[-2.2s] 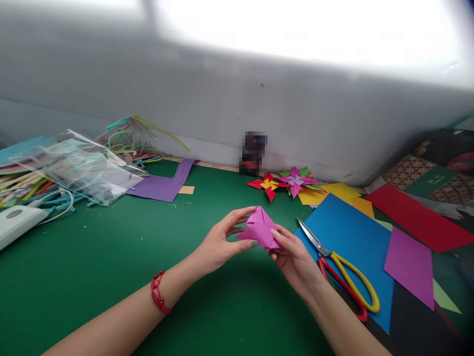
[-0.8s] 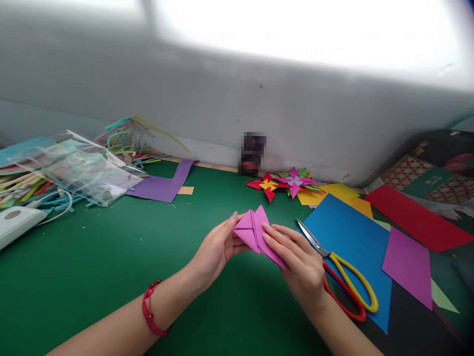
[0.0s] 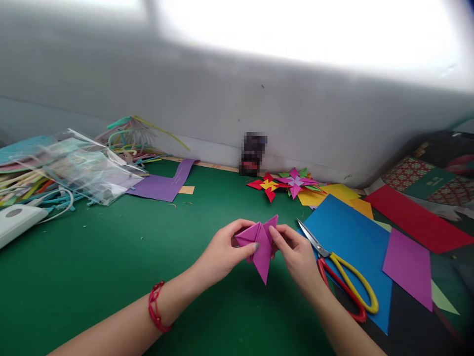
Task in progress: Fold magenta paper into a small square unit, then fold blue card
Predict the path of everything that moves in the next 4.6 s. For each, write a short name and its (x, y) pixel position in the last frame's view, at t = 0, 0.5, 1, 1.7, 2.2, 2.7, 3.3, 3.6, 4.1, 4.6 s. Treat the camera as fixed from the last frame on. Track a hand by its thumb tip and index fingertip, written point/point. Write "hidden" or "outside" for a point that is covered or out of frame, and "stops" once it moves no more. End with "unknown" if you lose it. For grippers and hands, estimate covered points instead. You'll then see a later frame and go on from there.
folded magenta origami paper: (261, 243) (263, 253) (259, 239) (272, 249) (265, 238) (257, 244) (257, 243) (255, 249) (261, 239) (255, 237)
left hand: (258, 245)/(259, 230) (258, 250)/(258, 248) (253, 236)/(249, 239) (262, 261)/(265, 261) (247, 231)/(247, 235) (252, 232)/(254, 237) (254, 228)/(254, 237) (254, 236)/(255, 247) (263, 243)/(260, 240) (253, 235)/(248, 235)
right hand: (274, 231)/(267, 234) (262, 241)/(253, 243) (259, 242)/(254, 233) (268, 233)/(263, 244) (279, 239)/(274, 251) (267, 239)/(260, 236) (268, 236)/(262, 237) (264, 239)/(258, 239) (272, 240)/(268, 237) (264, 238)/(257, 236)

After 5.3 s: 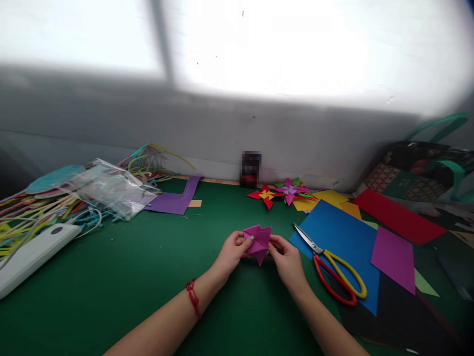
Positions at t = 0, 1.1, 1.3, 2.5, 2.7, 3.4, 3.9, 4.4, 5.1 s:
folded magenta origami paper: (258, 241) (256, 246) (258, 249) (269, 260) (271, 260) (276, 271) (271, 279) (260, 253) (263, 253)
left hand: (255, 237)/(251, 236) (249, 250)/(248, 245) (251, 253)/(248, 248) (265, 265)/(266, 260) (268, 267)/(269, 259) (276, 281)/(278, 274) (263, 261)/(259, 274) (254, 252)/(250, 251) (255, 255)/(255, 253)
right hand: (268, 240)/(262, 235) (266, 249)/(261, 242) (267, 253)/(263, 248) (280, 252)/(278, 261) (282, 250)/(279, 258) (279, 253)/(276, 258) (269, 260)/(268, 256) (273, 256)/(270, 246) (280, 252)/(276, 235)

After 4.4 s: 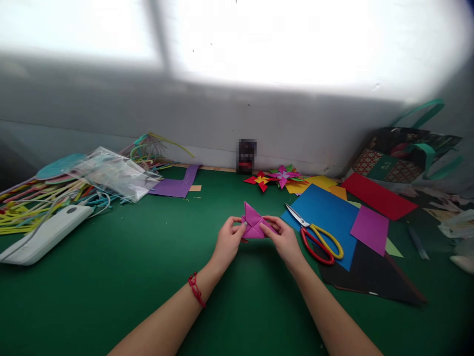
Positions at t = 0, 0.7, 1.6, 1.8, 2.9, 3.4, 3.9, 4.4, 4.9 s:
right hand: (264, 224)/(262, 218) (270, 220)/(268, 209) (265, 223)/(260, 221) (265, 224)/(261, 222) (257, 229)/(250, 226) (255, 230)/(255, 221) (256, 229)/(255, 224) (258, 227)/(256, 220) (252, 233)/(251, 222)

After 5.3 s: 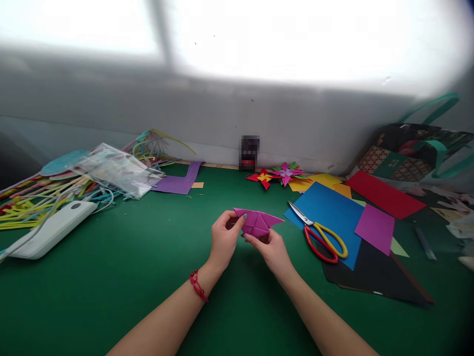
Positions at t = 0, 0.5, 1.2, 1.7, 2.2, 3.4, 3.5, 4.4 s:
folded magenta origami paper: (257, 222) (255, 224) (254, 225) (253, 224) (251, 225) (260, 231) (261, 229) (268, 232)
left hand: (244, 216)/(245, 219) (242, 215)/(242, 218) (245, 214)/(245, 215) (253, 221)/(252, 221) (252, 219)/(251, 221) (257, 223)/(256, 228) (259, 226)/(257, 227) (256, 226)/(256, 238)
right hand: (249, 234)/(249, 226) (247, 236)/(245, 233) (256, 229)/(254, 238) (256, 229)/(250, 230) (270, 221)/(262, 225) (267, 224)/(265, 221) (268, 222)/(264, 220) (273, 220)/(269, 223)

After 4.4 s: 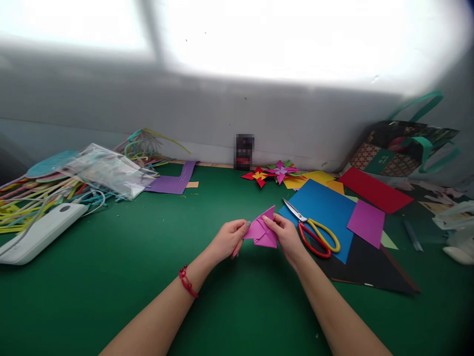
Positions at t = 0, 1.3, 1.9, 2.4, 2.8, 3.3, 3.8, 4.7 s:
folded magenta origami paper: (263, 229) (250, 264) (247, 245) (245, 237) (248, 229) (255, 210) (264, 220) (249, 218)
left hand: (251, 224)/(251, 236) (250, 223)/(244, 247) (248, 218)/(242, 235) (244, 215)/(246, 229) (238, 211)/(254, 226) (249, 221)/(254, 219) (252, 224)/(255, 212) (249, 220)/(251, 221)
right hand: (267, 217)/(264, 221) (247, 250)/(252, 258) (251, 233)/(250, 239) (251, 234)/(251, 240) (256, 227)/(252, 231) (267, 216)/(262, 211) (272, 213)/(265, 205) (261, 221)/(268, 199)

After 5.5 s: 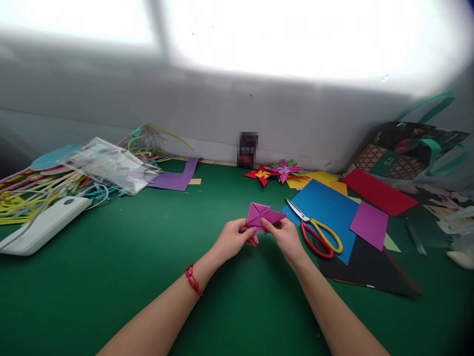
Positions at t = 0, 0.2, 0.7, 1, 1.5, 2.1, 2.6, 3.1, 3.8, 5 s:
left hand: (258, 229)/(260, 232) (257, 229)/(259, 229) (255, 226)/(255, 229) (256, 224)/(255, 228) (257, 223)/(256, 228) (259, 227)/(256, 230) (257, 225)/(263, 227) (257, 226)/(264, 227) (255, 221)/(264, 231) (260, 233)/(262, 222)
right hand: (263, 220)/(262, 220) (263, 220)/(262, 220) (266, 217)/(261, 220) (264, 219)/(262, 223) (265, 218)/(267, 231) (263, 221)/(262, 224) (260, 223)/(259, 220) (262, 223)/(261, 220) (262, 222)/(265, 220) (269, 217)/(273, 234)

